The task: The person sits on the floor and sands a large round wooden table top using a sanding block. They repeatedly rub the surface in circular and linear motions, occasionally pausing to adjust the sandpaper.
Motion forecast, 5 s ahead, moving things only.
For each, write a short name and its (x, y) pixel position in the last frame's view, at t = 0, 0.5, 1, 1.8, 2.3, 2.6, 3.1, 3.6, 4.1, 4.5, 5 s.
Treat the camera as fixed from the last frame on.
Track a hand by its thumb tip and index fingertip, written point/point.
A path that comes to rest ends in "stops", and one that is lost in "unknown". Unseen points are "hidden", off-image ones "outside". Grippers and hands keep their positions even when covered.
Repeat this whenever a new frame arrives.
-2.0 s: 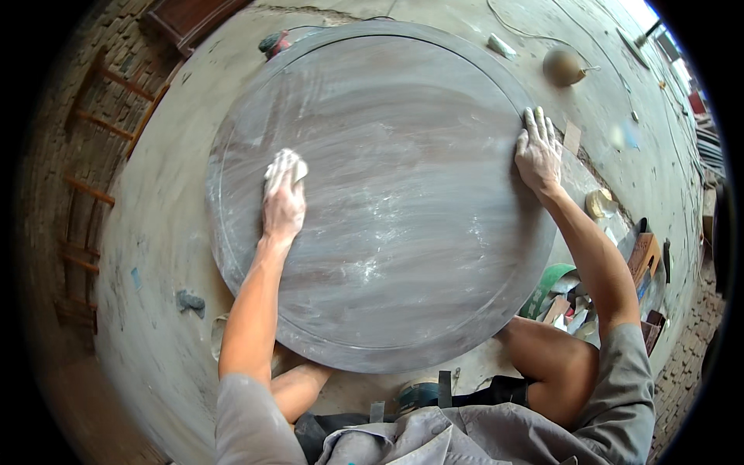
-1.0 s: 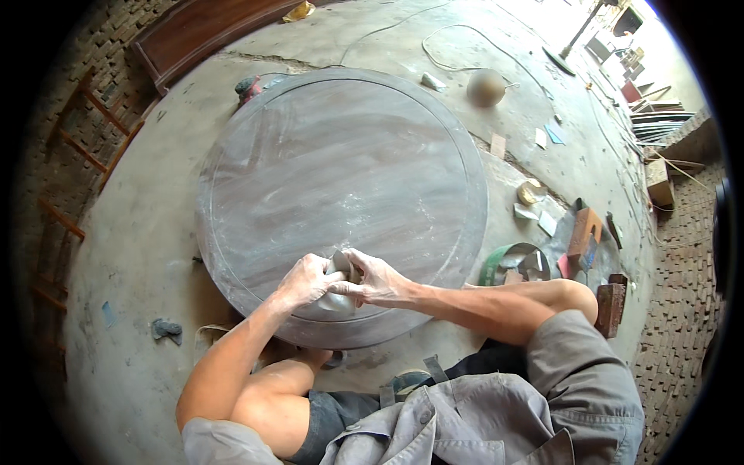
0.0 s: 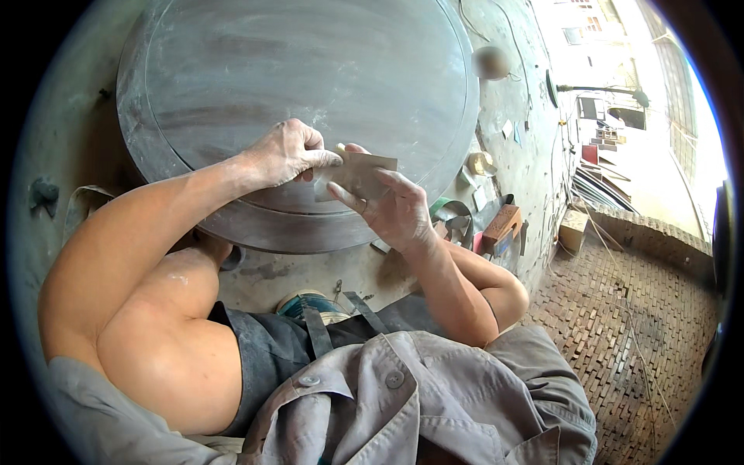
folded piece of sandpaper: (358, 177) (433, 166) (447, 152) (471, 109) (428, 83) (421, 76) (466, 82) (420, 62) (467, 66) (424, 46) (421, 41)
left hand: (339, 161)/(312, 170) (181, 54)/(161, 38) (135, 119)/(128, 144) (149, 62)/(139, 48) (138, 67)/(128, 52) (135, 70)/(126, 54) (142, 69)/(134, 53) (137, 72)/(128, 55) (146, 69)/(138, 53) (135, 74)/(127, 56) (139, 72)/(132, 54)
right hand: (384, 163)/(351, 148) (424, 178)/(440, 144) (442, 165)/(455, 135) (445, 114)/(453, 94) (418, 102)/(429, 77) (412, 90)/(421, 69) (436, 88)/(445, 74) (416, 74)/(426, 56) (445, 67)/(454, 57) (416, 60)/(425, 44) (412, 59)/(420, 40)

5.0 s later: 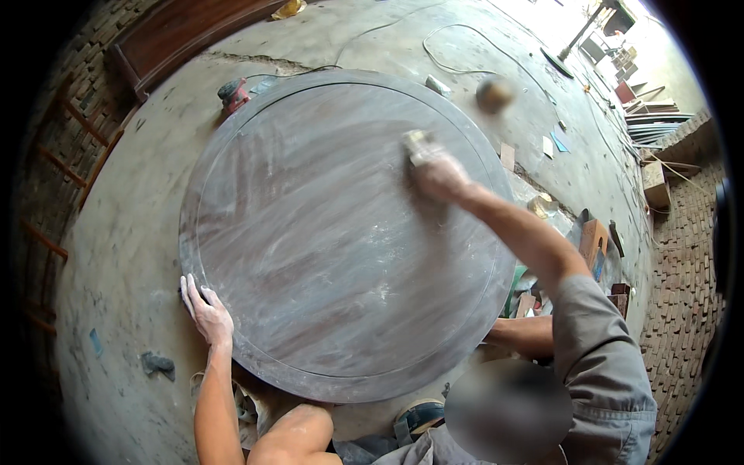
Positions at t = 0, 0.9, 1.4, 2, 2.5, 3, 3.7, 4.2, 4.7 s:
folded piece of sandpaper: (416, 144) (433, 140) (377, 165) (372, 169) (487, 134) (446, 146) (464, 130) (458, 135) (468, 137)
left hand: (205, 287)/(190, 273) (205, 286)/(191, 272) (202, 288)/(188, 275) (200, 291)/(186, 276) (207, 272)/(193, 258) (198, 286)/(184, 272) unknown
right hand: (419, 167)/(415, 142) (423, 167)/(421, 139) (384, 194)/(377, 167) (387, 197)/(380, 165) (478, 149)/(474, 130) (444, 157)/(441, 137) (453, 134)/(453, 124) (454, 137)/(453, 125) (455, 147)/(457, 132)

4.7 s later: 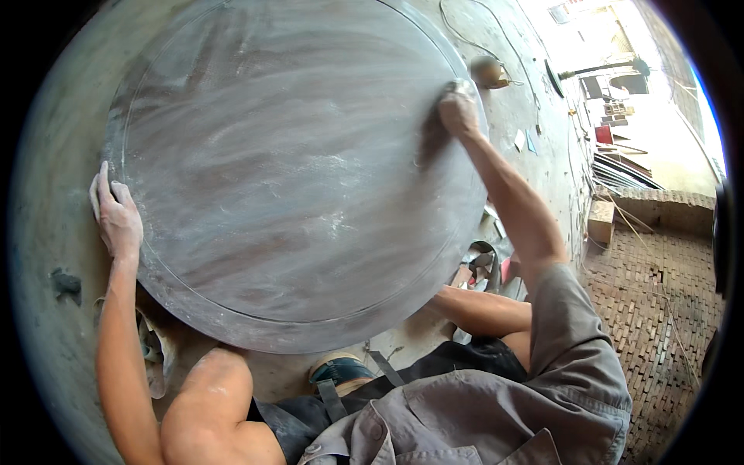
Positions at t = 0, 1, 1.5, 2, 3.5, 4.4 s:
folded piece of sandpaper: (457, 92) (452, 115) (437, 111) (456, 114) (405, 156) (369, 113)
right hand: (439, 96)/(446, 84) (435, 123)/(439, 103) (433, 113)/(444, 97) (447, 115)/(455, 101) (404, 175)/(395, 142) (374, 144)/(373, 111)

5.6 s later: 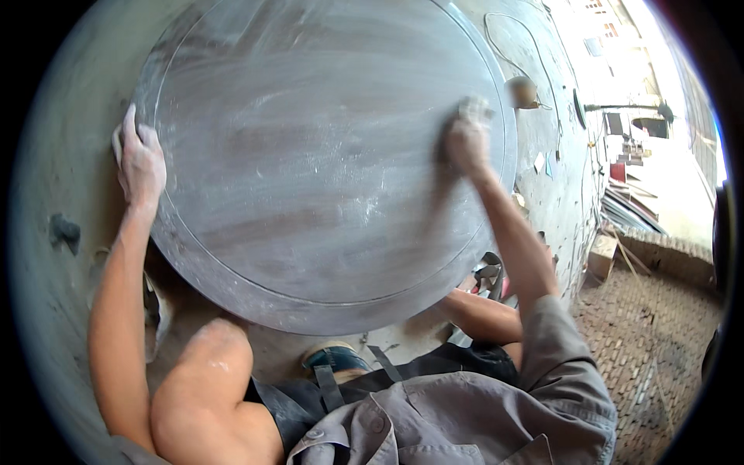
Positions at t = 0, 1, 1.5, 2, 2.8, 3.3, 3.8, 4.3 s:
folded piece of sandpaper: (473, 112) (389, 104) (382, 105) (427, 128) (512, 176) (456, 167) (471, 177) (493, 207)
left hand: (144, 124)/(132, 105) (150, 148)/(124, 134) (147, 147)/(131, 132) (146, 146)/(129, 132) (146, 147)/(130, 131) (139, 148)/(126, 132) (135, 148)/(122, 132) (146, 144)/(132, 130)
right hand: (453, 127)/(465, 100) (384, 134)/(387, 93) (390, 143)/(380, 101) (422, 159)/(430, 119) (459, 183)/(473, 158) (435, 187)/(448, 164) (447, 203)/(459, 172) (443, 233)/(466, 203)

